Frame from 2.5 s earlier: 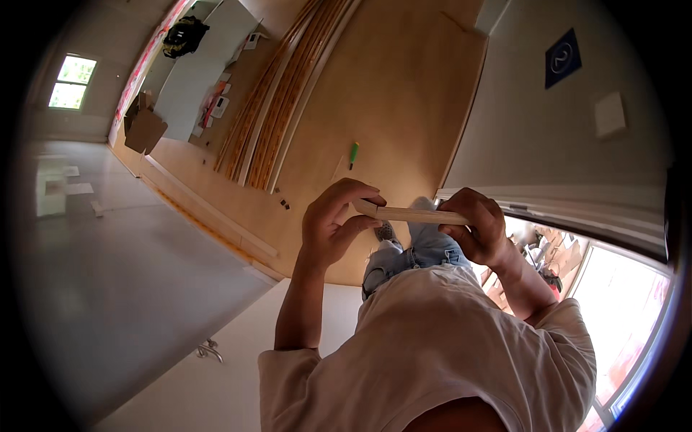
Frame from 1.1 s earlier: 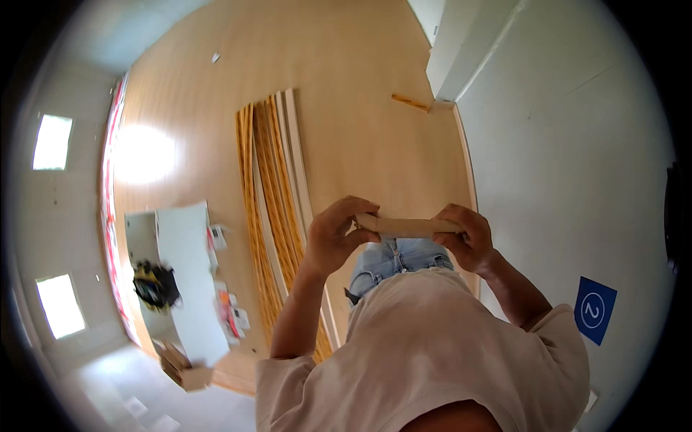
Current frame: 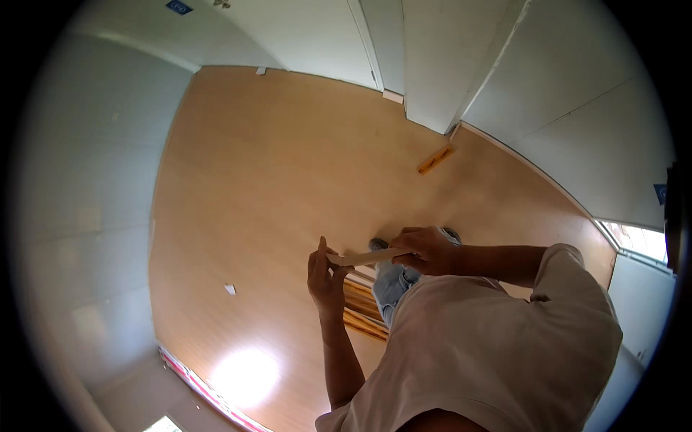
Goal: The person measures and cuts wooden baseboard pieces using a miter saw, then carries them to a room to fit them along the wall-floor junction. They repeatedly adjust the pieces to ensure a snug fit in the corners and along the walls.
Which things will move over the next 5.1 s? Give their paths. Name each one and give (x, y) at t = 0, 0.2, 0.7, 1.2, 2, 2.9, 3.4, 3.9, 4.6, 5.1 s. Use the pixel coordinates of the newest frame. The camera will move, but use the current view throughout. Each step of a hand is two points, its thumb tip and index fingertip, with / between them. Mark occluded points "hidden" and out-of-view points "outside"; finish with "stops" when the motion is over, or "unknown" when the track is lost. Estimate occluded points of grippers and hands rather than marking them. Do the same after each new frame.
narrow-looking mitered wooden baseboard piece: (374, 256) (349, 203) (359, 119) (402, 116) (406, 116) stops
short flat wooden baseboard piece: (393, 96) (393, 96) (393, 96) (393, 96) (393, 96) (379, 100) stops
tiny wooden baseboard corner piece: (336, 259) (316, 194) (350, 107) (401, 107) (405, 104) hidden hidden (405, 102) stops
left hand: (351, 266)/(326, 237) (325, 204)/(312, 183) (347, 112)/(349, 100) (398, 111)/(401, 104) (401, 108)/(404, 103) (394, 105)/(394, 100) (398, 105)/(399, 101) (402, 104)/(404, 101) stops
right hand: (398, 263)/(395, 250) (368, 216)/(369, 199) (362, 127)/(372, 129) (401, 124)/(405, 126) stops

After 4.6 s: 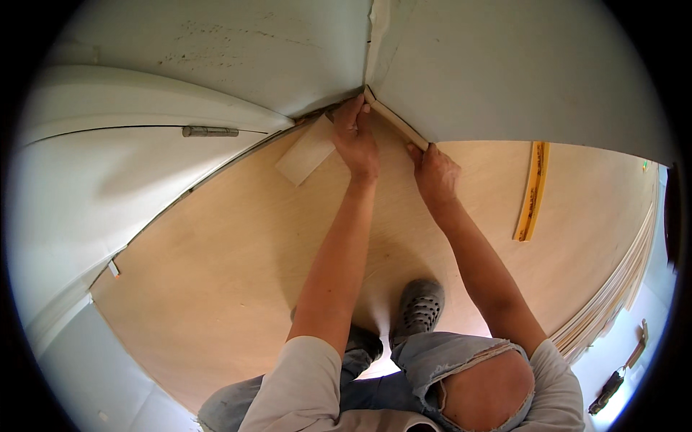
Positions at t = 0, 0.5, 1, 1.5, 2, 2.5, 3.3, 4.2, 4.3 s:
left hand: (364, 108)/(361, 97) (370, 110)/(364, 96) (372, 113)/(365, 98) (377, 116)/(365, 99) (378, 115)/(367, 99) (381, 117)/(369, 102) (383, 116)/(372, 101) stops

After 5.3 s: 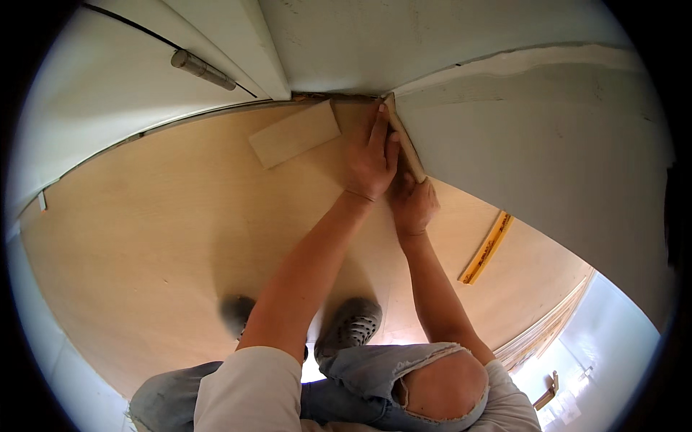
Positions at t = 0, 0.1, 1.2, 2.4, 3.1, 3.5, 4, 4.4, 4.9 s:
left hand: (393, 133)/(383, 106) (392, 131)/(382, 105) (390, 127)/(381, 105) (378, 107)/(378, 100) stops

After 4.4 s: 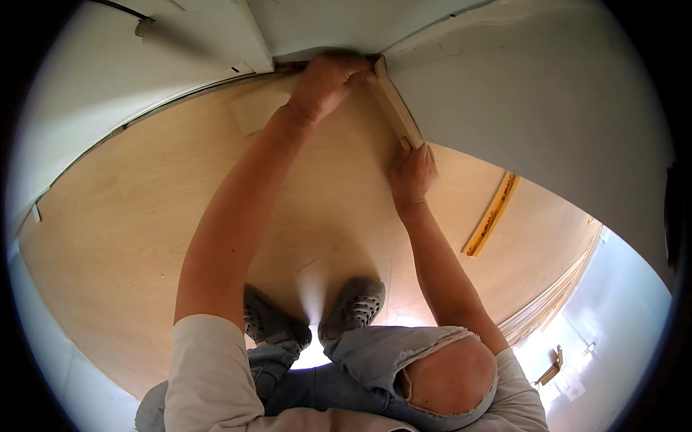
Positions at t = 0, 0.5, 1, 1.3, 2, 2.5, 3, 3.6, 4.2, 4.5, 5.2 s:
narrow-looking mitered wooden baseboard piece: (401, 111) (399, 111) (399, 112) (400, 113) (395, 115) (392, 111) (397, 100) (376, 86) hidden hidden hidden
short flat wooden baseboard piece: (265, 106) (265, 106) (265, 106) (265, 106) (265, 106) (265, 106) (265, 106) (265, 106) (289, 98) (321, 72) (326, 66)
left hand: (370, 76)/(368, 75) (371, 76)/(368, 75) (384, 84)/(375, 75) (386, 87)/(371, 71) (393, 101)/(378, 89) (388, 96)/(378, 91) (386, 92)/(378, 80) (370, 109)/(369, 89) (260, 108)/(239, 95) (280, 86)/(264, 76) (284, 72)/(273, 77)
right hand: (402, 139)/(410, 152) (401, 137)/(409, 150) (400, 134)/(409, 145) (398, 134)/(407, 145) (396, 136)/(404, 143) (402, 164)/(407, 156) (372, 113)/(379, 84) (382, 107)/(384, 73) (381, 107)/(384, 74) (381, 107)/(382, 74) (382, 113)/(383, 77)

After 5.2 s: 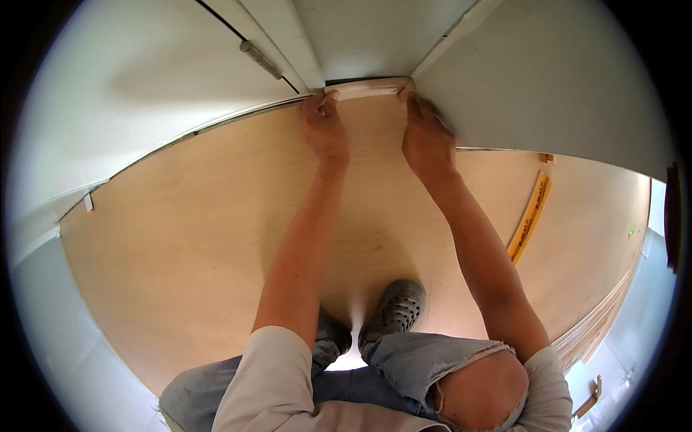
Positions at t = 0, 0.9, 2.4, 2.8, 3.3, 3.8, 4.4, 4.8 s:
narrow-looking mitered wooden baseboard piece: hidden hidden hidden hidden hidden (411, 99) (425, 121) (425, 121)
right hand: (416, 128)/(414, 97) (416, 127)/(413, 97) (423, 127)/(419, 97) (420, 126)/(416, 97) (421, 117)/(417, 93) (410, 120)/(408, 97) (361, 90)/(376, 90) (355, 95)/(367, 91)

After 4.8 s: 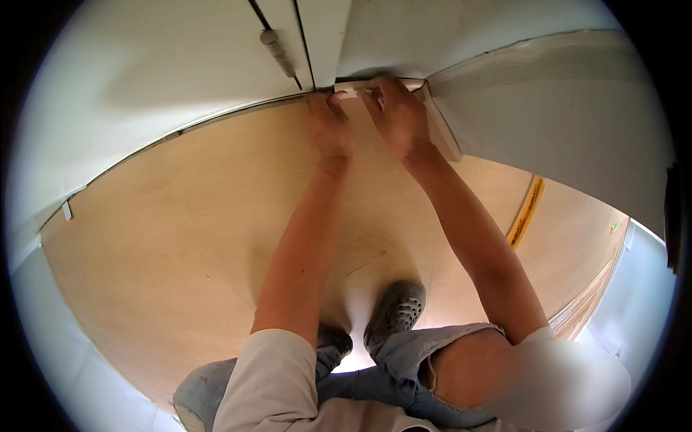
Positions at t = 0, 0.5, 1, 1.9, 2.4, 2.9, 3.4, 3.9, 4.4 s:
short flat wooden baseboard piece: (370, 87) (369, 87) (370, 86) (389, 86) (391, 86) (391, 87) (391, 86) (391, 87) (375, 86)
right hand: (364, 92)/(378, 89) (357, 87)/(372, 89) (376, 81)/(362, 91) (346, 92)/(352, 87) (347, 92)/(352, 89) (347, 92)/(353, 88) (347, 90)/(353, 89) (346, 93)/(351, 91) (433, 168)/(430, 165)

